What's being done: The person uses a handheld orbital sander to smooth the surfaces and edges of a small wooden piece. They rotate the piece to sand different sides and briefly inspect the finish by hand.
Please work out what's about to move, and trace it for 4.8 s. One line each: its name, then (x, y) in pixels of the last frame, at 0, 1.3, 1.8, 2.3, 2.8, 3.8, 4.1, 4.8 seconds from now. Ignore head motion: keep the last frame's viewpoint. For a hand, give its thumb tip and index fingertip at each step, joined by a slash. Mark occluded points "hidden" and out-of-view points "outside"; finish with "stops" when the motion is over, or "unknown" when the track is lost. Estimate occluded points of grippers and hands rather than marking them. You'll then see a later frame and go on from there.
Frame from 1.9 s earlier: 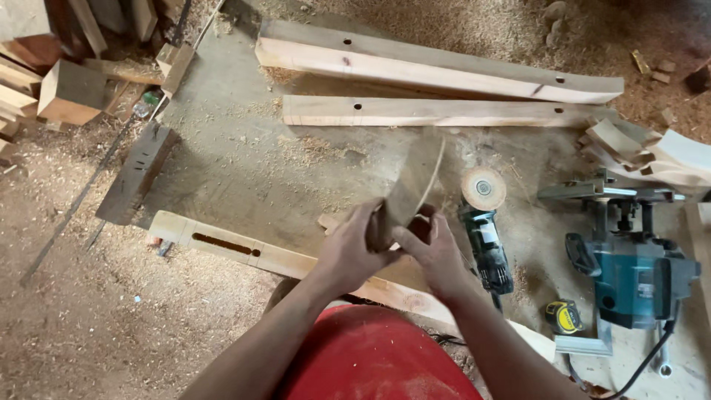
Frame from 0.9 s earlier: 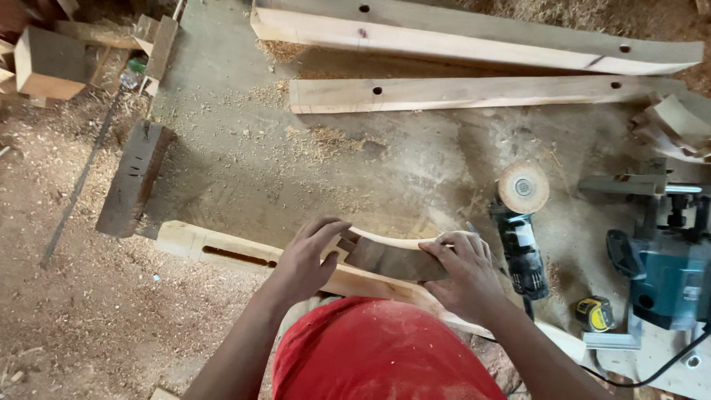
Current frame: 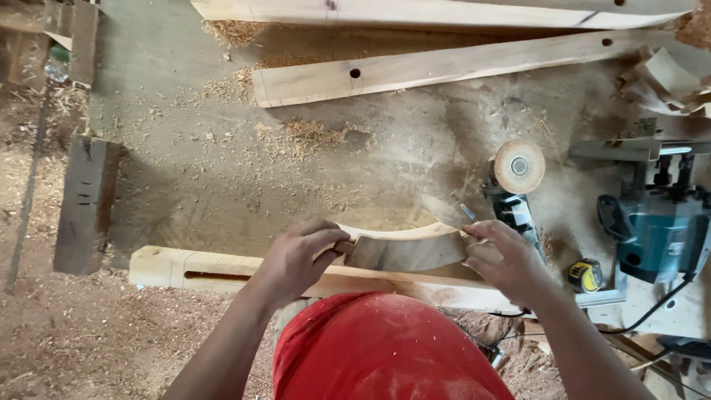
thin curved gray wooden template: (404, 253) (387, 251) (396, 251) (403, 248) (416, 259) (614, 158) (550, 178) (535, 172)
curved pale wooden block: (400, 234) (390, 237) (397, 236) (400, 231) (419, 240) (410, 258) (412, 248) (422, 247)
left hand: (340, 253)/(347, 240) (324, 248)/(331, 234) (326, 250)/(333, 232) (346, 248)/(349, 234) (342, 256)/(352, 239) (387, 278)/(384, 252) (445, 276)/(452, 239) (457, 269)/(456, 244)
right hand: (468, 262)/(471, 229) (464, 247)/(462, 231) (472, 248)/(470, 234) (471, 245)/(468, 232) (479, 257)/(473, 240) (630, 235)/(641, 231) (570, 229)/(579, 227) (499, 216)/(522, 203)

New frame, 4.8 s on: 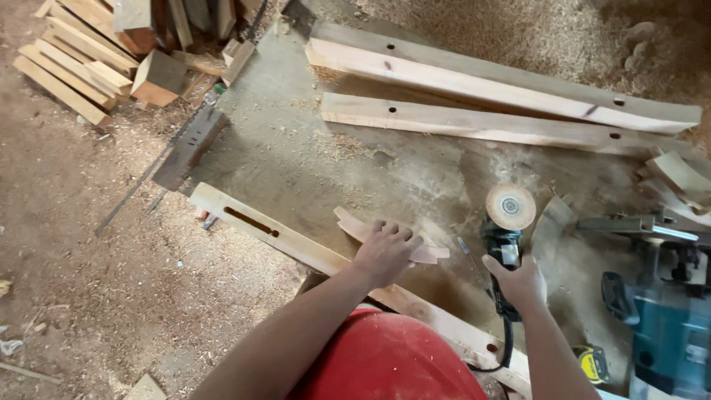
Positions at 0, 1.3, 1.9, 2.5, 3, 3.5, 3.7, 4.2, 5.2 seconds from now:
curved pale wooden block: (391, 240) (400, 241) (400, 241) (406, 239) (344, 215) (346, 218) (346, 216) (351, 214) (365, 218)
handheld grinder with round sanding disc: (507, 251) (577, 307) (584, 329) (549, 360) (445, 313) (342, 254) (357, 258) (339, 235) (321, 215)
left hand: (413, 267)/(418, 243) (489, 352)/(495, 301) (483, 359)/(503, 325) (405, 249)/(418, 209) (312, 218)/(321, 198) (330, 226)/(335, 212) (328, 225)/(333, 213) (328, 224)/(335, 210) (333, 225)/(340, 211)
right hand: (487, 261)/(518, 262) (602, 301)/(584, 277) (607, 323)/(582, 298) (554, 354)/(553, 346) (469, 320)/(474, 305) (336, 264)/(384, 255) (354, 259)/(399, 266) (333, 244)/(381, 245) (308, 234)/(357, 226)

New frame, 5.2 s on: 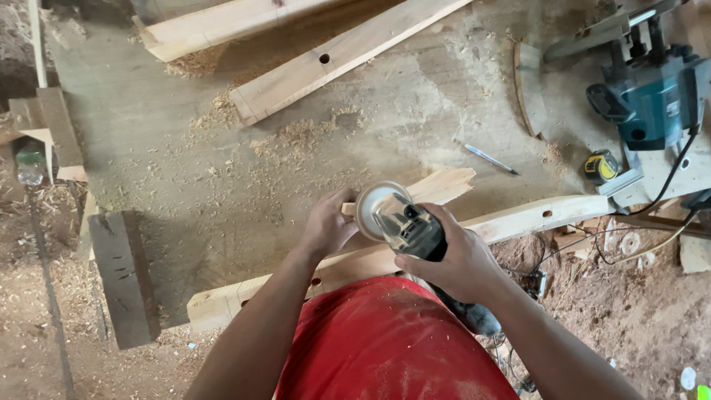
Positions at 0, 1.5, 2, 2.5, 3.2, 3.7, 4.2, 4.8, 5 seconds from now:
curved pale wooden block: (413, 194) (406, 206) (403, 204) (425, 188) (396, 208) (399, 188) (384, 257) (344, 270) (395, 222)
handheld grinder with round sanding disc: (420, 242) (489, 237) (485, 230) (434, 235) (497, 238) (551, 235) (555, 225) (547, 231) (542, 236)
left hand: (364, 220)/(360, 201) (353, 230)/(358, 206) (352, 226)/(358, 201) (367, 217)/(368, 195) (348, 232)/(351, 208) (366, 219)/(348, 194) (345, 275)/(320, 250) (301, 296)/(270, 262) (335, 234)/(311, 190)
right hand: (401, 264)/(420, 210) (465, 244)/(488, 204) (465, 233)/(489, 198) (418, 258)/(434, 203) (477, 244)/(505, 204) (563, 215)/(552, 198) (561, 206)/(544, 188) (552, 214)/(538, 194) (550, 217)/(534, 200)

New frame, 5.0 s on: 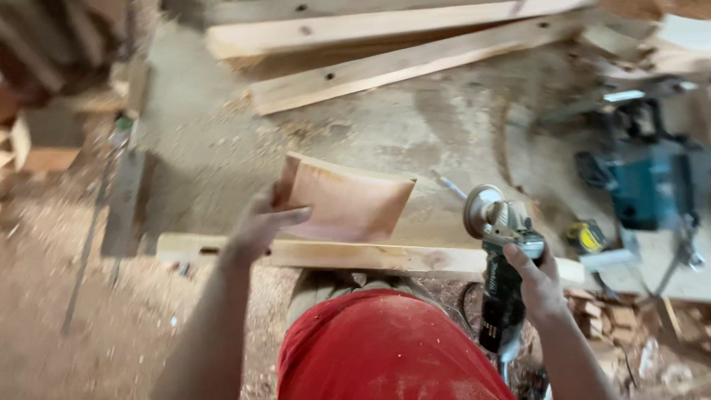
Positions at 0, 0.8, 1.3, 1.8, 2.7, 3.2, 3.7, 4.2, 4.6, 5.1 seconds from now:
handheld grinder with round sanding disc: (504, 270) (488, 306) (469, 238) (465, 227) (451, 217) (452, 218) (458, 221) stops
left hand: (305, 209)/(298, 175) (365, 220)/(358, 174) (381, 231)/(371, 200) (396, 224)/(374, 201) (400, 222)/(370, 207) (398, 222)/(371, 204) (397, 224)/(367, 207) stops
right hand: (509, 249)/(505, 236) (494, 296)/(509, 279) (456, 241)/(481, 211) (448, 229)/(473, 199) (432, 223)/(459, 191) (432, 224)/(459, 191) (441, 224)/(466, 196) (438, 224)/(465, 190) (435, 224)/(462, 189) (440, 222)/(467, 191)

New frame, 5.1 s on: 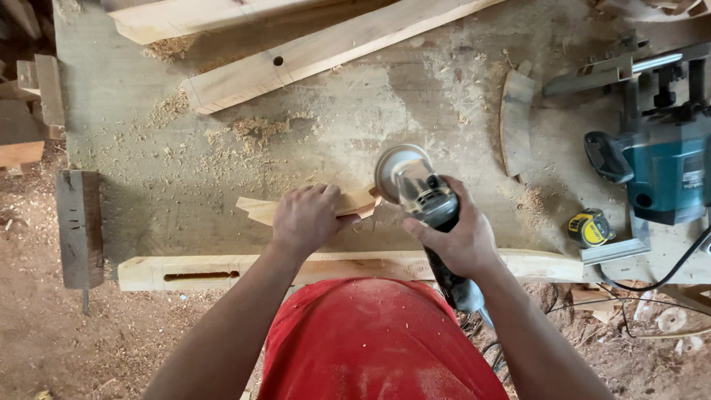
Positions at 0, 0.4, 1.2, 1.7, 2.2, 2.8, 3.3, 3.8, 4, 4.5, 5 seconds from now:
handheld grinder with round sanding disc: (431, 216) (431, 210) (430, 206) (419, 202) (464, 219) (436, 245) (428, 249) stops
left hand: (358, 221)/(332, 199) (365, 215)/(335, 193) (365, 211)/(330, 188) (363, 209)/(331, 186) (319, 230)/(329, 209) (327, 219)/(324, 191) stops
right hand: (406, 226)/(445, 179) (408, 222)/(448, 178) (408, 214)/(447, 178) (400, 213)/(434, 173) (448, 224)/(479, 185) (410, 258)/(454, 205) (401, 261)/(445, 207) stops

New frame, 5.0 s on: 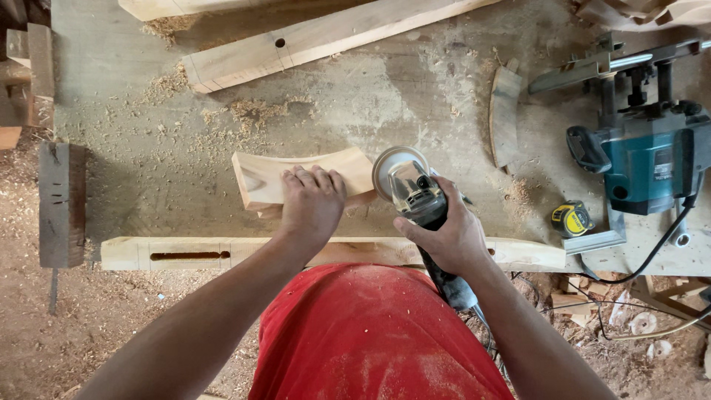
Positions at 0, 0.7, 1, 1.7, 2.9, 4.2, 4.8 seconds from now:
curved pale wooden block: (304, 181) (311, 179) (309, 178) (310, 179) (310, 188) (313, 176) (329, 196)
handheld grinder with round sanding disc: (423, 216) (446, 222) (434, 216) (437, 219) (430, 216) (467, 225) (472, 239)
left hand: (325, 196)/(325, 167) (329, 195)/(328, 167) (328, 198)/(329, 168) (330, 196)/(329, 166) (334, 202)/(337, 173) (326, 204)/(339, 162) (350, 202)/(334, 161)
right hand: (400, 226)/(438, 178) (423, 217)/(454, 185) (409, 220)/(443, 179) (413, 222)/(450, 183) (405, 219)/(440, 175) (448, 217)/(476, 192) (459, 228)/(482, 207)

